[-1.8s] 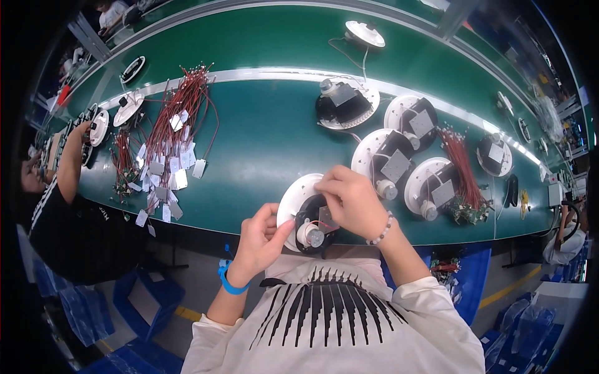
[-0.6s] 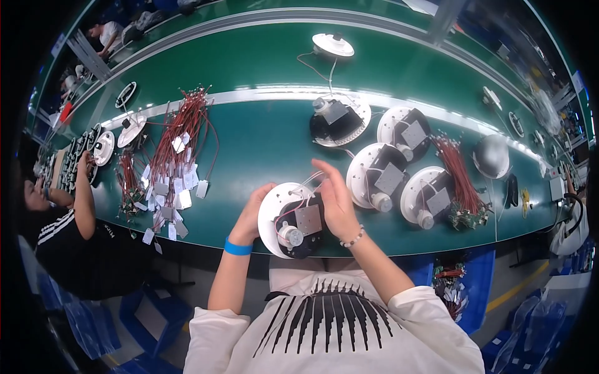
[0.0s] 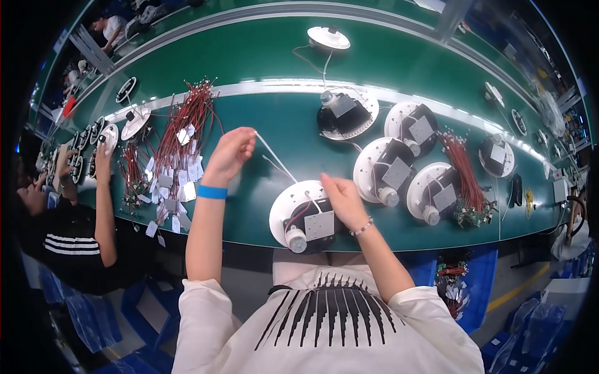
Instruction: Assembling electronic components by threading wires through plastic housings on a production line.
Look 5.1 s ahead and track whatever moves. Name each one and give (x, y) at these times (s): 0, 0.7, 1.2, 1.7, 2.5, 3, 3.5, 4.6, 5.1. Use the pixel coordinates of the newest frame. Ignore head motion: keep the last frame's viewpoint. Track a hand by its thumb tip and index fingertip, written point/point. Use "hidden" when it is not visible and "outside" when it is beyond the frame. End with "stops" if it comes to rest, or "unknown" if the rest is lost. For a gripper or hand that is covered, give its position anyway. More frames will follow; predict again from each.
white round housing with black module: (304, 218) (301, 200) (301, 200) (301, 200) (301, 200) (301, 200) (301, 201) (316, 205) (319, 206)
red wire with white tag: hidden hidden hidden (134, 163) (304, 176) (368, 229) (335, 211) (339, 233) (343, 224)
left hand: (257, 133)/(258, 134) (198, 123)/(195, 125) (169, 109)/(166, 116) (113, 113)/(122, 105) (310, 234)/(297, 198) (338, 281)/(351, 260) (298, 156)/(316, 164) (305, 174)/(318, 173) (311, 187)/(316, 176)
right hand: (323, 177)/(323, 197) (329, 180)/(329, 171) (440, 217)/(445, 206) (506, 190)/(508, 190) (352, 226)/(346, 215) (384, 201)/(367, 213) (340, 194)/(339, 190) (334, 180)/(331, 169) (344, 171)/(345, 152)

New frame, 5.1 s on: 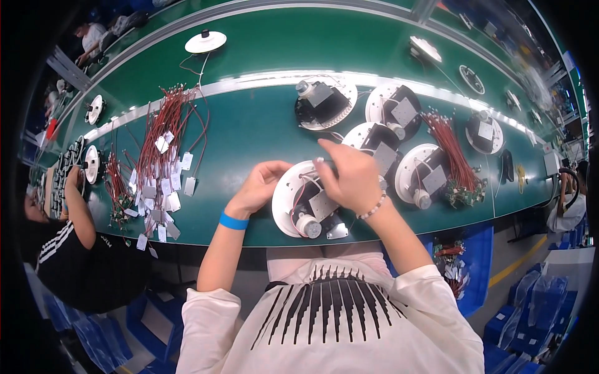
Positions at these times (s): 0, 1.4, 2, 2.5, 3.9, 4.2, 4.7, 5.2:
white round housing with black module: (304, 200) (298, 196) (301, 197) (307, 200) (113, 137) (112, 141) hidden hidden
white round housing with black module: (205, 42) (205, 42) (205, 42) (205, 42) (205, 42) (138, 37) outside (546, 46)
red wire with white tag: (329, 217) (328, 224) (346, 224) (261, 167) hidden hidden hidden hidden
left hand: (293, 182)/(298, 170) (290, 175)/(297, 168) (293, 176)/(298, 169) (198, 158)/(198, 154) (114, 133)/(115, 134) (149, 72)/(148, 68) (141, 60)/(137, 60) (165, 69)/(162, 81)
right hand: (325, 162)/(325, 142) (307, 172)/(312, 173) (302, 163)/(306, 156) (296, 157)/(314, 169) (321, 238)/(316, 223) (343, 253)/(334, 240) (330, 258)/(321, 242) (320, 231)/(335, 197)

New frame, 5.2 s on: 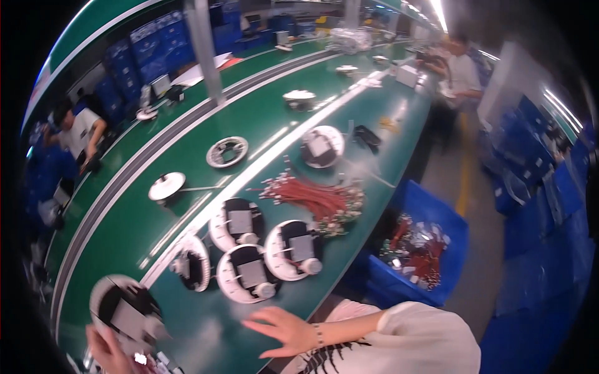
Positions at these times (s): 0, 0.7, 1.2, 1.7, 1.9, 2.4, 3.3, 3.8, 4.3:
white round housing with black module: (126, 313) (263, 344) (259, 346) (256, 346) (254, 345) (255, 345) (280, 336) (269, 345) (250, 331)
left hand: (103, 320)/(108, 326) (235, 356)/(235, 353) (236, 357)/(234, 352) (231, 355)/(233, 352) (230, 355)/(233, 353) (230, 354)/(230, 351) (240, 355)/(234, 348) (240, 350)/(244, 355) (237, 350)/(240, 354)
right hand: (267, 348)/(252, 324) (245, 363)/(240, 357) (245, 365)/(244, 359) (257, 360)/(241, 354) (268, 352)/(249, 342) (290, 329)/(264, 331) outside/(242, 373) (218, 346)/(224, 349) (234, 325)/(229, 323)

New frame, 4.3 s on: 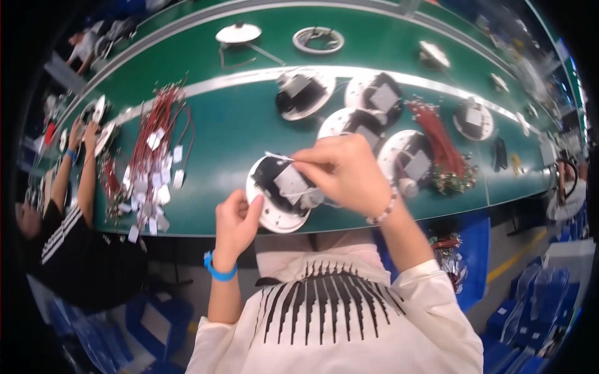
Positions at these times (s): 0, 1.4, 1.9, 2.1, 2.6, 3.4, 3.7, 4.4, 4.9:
white round housing with black module: (281, 193) (278, 184) (281, 182) (282, 181) (284, 179) (286, 176) (281, 179) (272, 187) (240, 113)
left hand: (261, 197)/(259, 203) (254, 184)/(260, 190) (255, 185)/(262, 193) (256, 187)/(263, 192) (262, 211)/(269, 196) (270, 200)/(274, 187) (267, 203)/(267, 193) (196, 164)/(201, 168) (163, 81)/(170, 89)
right hand: (304, 164)/(301, 159) (281, 196)/(287, 195) (283, 202)/(287, 199) (280, 202)/(286, 202) (281, 204)/(278, 200) (285, 199)/(274, 191) (282, 203)/(276, 201) (223, 165)/(247, 167) (210, 92)/(224, 88)

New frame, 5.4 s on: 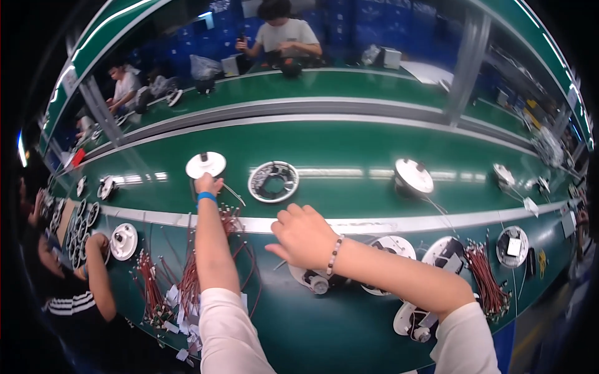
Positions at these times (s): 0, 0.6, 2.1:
white round housing with black module: (206, 166) (218, 222) outside
left hand: (205, 169)/(209, 170) (178, 243)/(188, 217) (351, 372)/(372, 366)
right hand: (273, 247)/(286, 234) (332, 275)/(297, 303) outside

